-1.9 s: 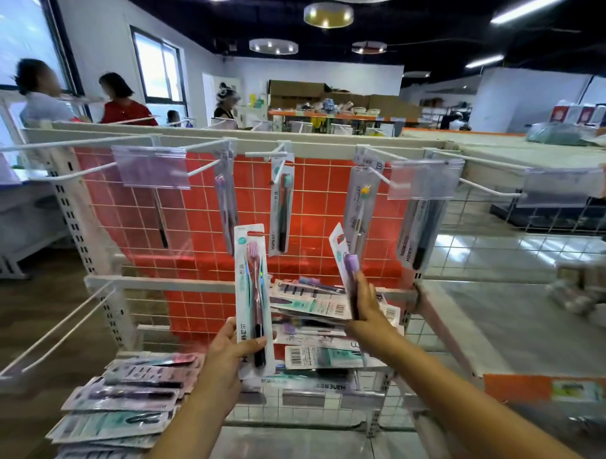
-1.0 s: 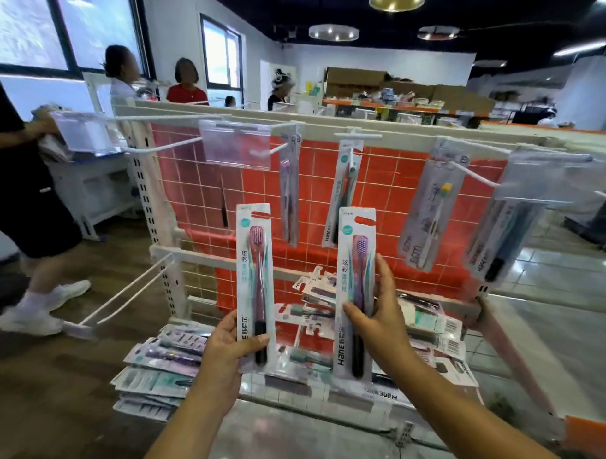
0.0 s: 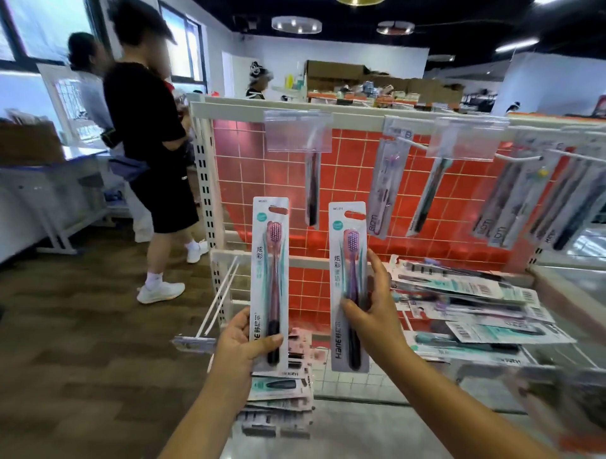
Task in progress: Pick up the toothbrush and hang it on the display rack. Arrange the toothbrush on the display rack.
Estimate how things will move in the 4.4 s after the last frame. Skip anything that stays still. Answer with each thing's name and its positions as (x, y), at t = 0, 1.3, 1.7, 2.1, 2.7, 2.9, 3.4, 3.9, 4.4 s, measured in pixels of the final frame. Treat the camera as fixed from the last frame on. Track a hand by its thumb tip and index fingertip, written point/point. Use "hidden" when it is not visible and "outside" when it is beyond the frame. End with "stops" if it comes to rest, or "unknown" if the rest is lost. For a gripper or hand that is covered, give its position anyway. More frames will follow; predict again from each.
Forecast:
pink toothbrush pack: (270, 286) (278, 225) (290, 214) (299, 224) (310, 188) stops
purple toothbrush pack: (349, 287) (357, 303) (363, 302) (362, 295) (379, 282) (378, 284) (378, 290) (402, 307) (455, 329)
left hand: (294, 349)/(277, 308) (286, 274)/(281, 249) (295, 264)/(291, 237) (296, 270)/(295, 242) (313, 220)/(307, 204) (310, 219)/(304, 205) (310, 281)/(304, 274) (341, 300)/(341, 276) (377, 321)/(377, 298)
right hand: (340, 297)/(361, 249) (349, 312)/(366, 266) (353, 311)/(372, 264) (355, 305)/(372, 258) (372, 292)/(391, 245) (369, 294)/(390, 246) (370, 298)/(391, 250) (394, 315)/(418, 266) (446, 335)/(479, 291)

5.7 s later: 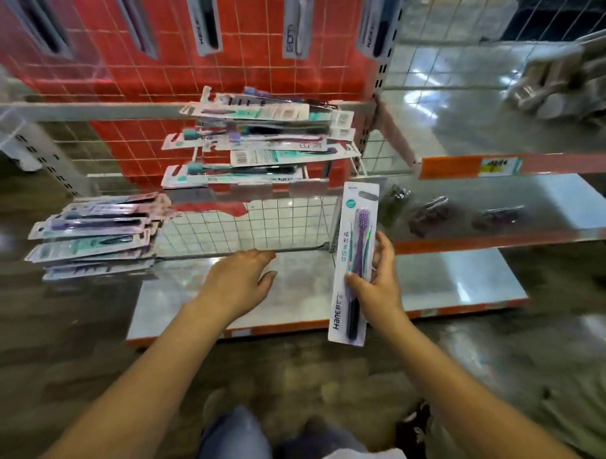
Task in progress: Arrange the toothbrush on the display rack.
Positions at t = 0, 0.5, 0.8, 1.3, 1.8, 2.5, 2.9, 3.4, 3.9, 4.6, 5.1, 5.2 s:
purple toothbrush pack: (354, 264) (321, 266) (313, 247) (301, 233) (285, 221) (271, 194) (261, 167) (255, 167) hidden hidden hidden hidden
left hand: (278, 262)/(279, 239) (281, 254)/(282, 239) (286, 242)/(285, 229) (277, 223)/(277, 208) (267, 222)/(267, 207) (254, 221)/(253, 204) (250, 220)/(248, 204) (246, 217)/(245, 203) (264, 225)/(265, 214) (234, 168)/(245, 151) (218, 85)/(221, 81) (224, 87)/(228, 81)
right hand: (348, 275)/(371, 231) (318, 273)/(331, 241) (307, 252)/(320, 227) (297, 237)/(309, 215) (284, 228)/(293, 207) (272, 200)/(278, 176) (260, 169)/(269, 150) (258, 188)/(261, 169) (262, 230)/(260, 223) (242, 169)/(232, 160) (270, 86)/(259, 76) (270, 88)/(262, 76)

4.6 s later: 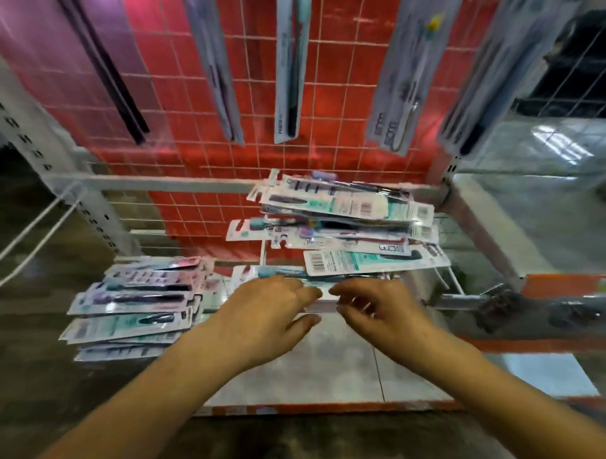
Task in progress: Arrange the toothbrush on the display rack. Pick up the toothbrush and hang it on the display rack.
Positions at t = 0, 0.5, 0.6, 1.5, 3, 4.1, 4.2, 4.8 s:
purple toothbrush pack: (324, 202) (324, 202) (324, 202) (323, 206) (322, 205) (304, 184) (299, 188) (307, 184)
blue toothbrush pack: (350, 185) (350, 185) (350, 185) (345, 182) (341, 171) (347, 161) (363, 164) (433, 214)
left hand: (330, 305)/(337, 275) (303, 189)/(303, 181) (305, 187)/(306, 177) (307, 197)/(305, 196) (307, 199)/(307, 198) (315, 213)/(311, 195) (313, 212)/(309, 198) (324, 203)/(333, 190)
right hand: (334, 301)/(319, 284) (353, 187)/(340, 174) (349, 184)/(339, 169) (347, 193)/(338, 177) (355, 180)/(337, 164) (315, 165)/(318, 155) (337, 159)/(334, 154) (463, 151)/(395, 183)

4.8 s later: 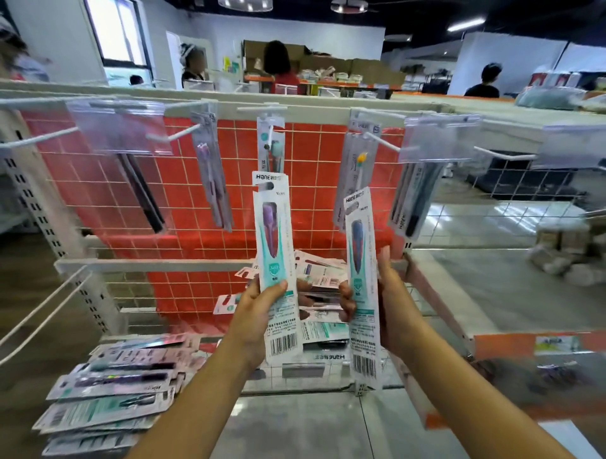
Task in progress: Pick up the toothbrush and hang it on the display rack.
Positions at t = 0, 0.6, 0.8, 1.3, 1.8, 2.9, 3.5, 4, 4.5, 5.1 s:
purple toothbrush pack: (277, 268) (297, 277) (285, 271) (266, 292) (243, 336) (55, 308) (83, 328) (119, 328) (171, 331) (276, 332)
blue toothbrush pack: (364, 289) (359, 283) (358, 284) (352, 302) (361, 339) (134, 323) (141, 342) (192, 350) (247, 367) (354, 366)
left hand: (290, 282)/(297, 272) (309, 295)/(298, 265) (302, 293)/(282, 265) (288, 317)/(263, 291) (266, 354)/(241, 331) (71, 323)/(59, 302) (96, 349)/(86, 324) (131, 346)/(118, 320) (184, 353)/(170, 324) (291, 355)/(275, 329)
right hand: (378, 245)/(340, 266) (350, 273)/(376, 231) (344, 277)/(367, 238) (344, 305)/(353, 259) (355, 346)/(361, 300) (138, 327)/(127, 285) (143, 355)/(146, 292) (184, 361)/(209, 303) (231, 380)/(268, 317) (339, 378)/(370, 312)

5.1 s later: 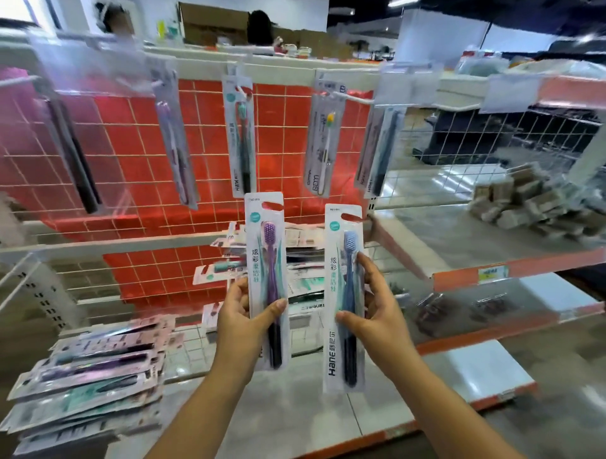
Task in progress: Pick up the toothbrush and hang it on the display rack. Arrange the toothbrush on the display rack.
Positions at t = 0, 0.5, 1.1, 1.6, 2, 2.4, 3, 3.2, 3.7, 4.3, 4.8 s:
purple toothbrush pack: (268, 281) (240, 292) (210, 349) (325, 433) (340, 456) (289, 398) (273, 358) (269, 358) (248, 361) (237, 344) (253, 334)
blue toothbrush pack: (344, 298) (324, 296) (279, 344) (377, 437) (384, 453) (318, 393) (307, 359) (304, 360) (286, 358) (270, 340) (288, 343)
left hand: (285, 300)/(267, 278) (260, 307)/(236, 289) (231, 363)/(209, 343) (340, 452)/(317, 432) outside/(331, 454) (299, 406)/(286, 393) (285, 366)/(272, 355) (281, 364)/(267, 356) (261, 364)/(245, 357) (250, 350)/(235, 342) (264, 341)/(256, 330)
right hand: (330, 313)/(354, 249) (317, 313)/(328, 251) (276, 364)/(281, 301) outside/(376, 386) outside/(381, 407) (315, 400)/(318, 364) (305, 366)/(308, 340) (302, 365)/(306, 343) (284, 361)/(288, 339) (269, 346)/(271, 317) (285, 346)/(292, 325)

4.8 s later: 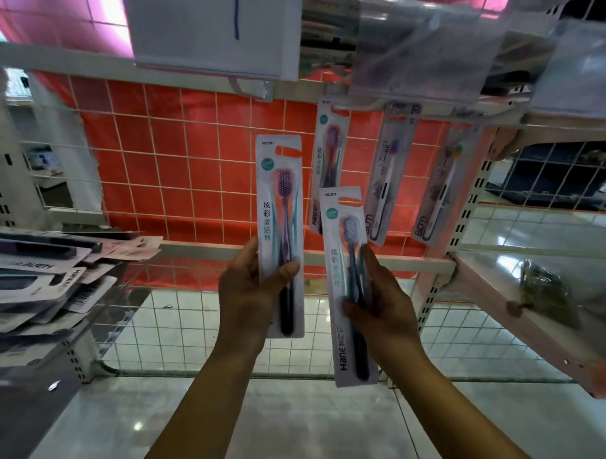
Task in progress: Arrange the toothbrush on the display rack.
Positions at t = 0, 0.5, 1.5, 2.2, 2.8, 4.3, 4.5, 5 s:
purple toothbrush pack: (280, 236) (342, 199) (331, 173) (331, 173) hidden hidden hidden hidden
blue toothbrush pack: (348, 286) (379, 296) (405, 296) (424, 327) outside hidden hidden outside
left hand: (301, 264)/(288, 232) (355, 232)/(333, 194) (329, 260)/(313, 228) (361, 315)/(355, 274) outside/(546, 289) outside outside outside
right hand: (341, 299)/(364, 242) (367, 308)/(392, 255) (397, 303)/(427, 257) (414, 341)/(439, 276) unknown

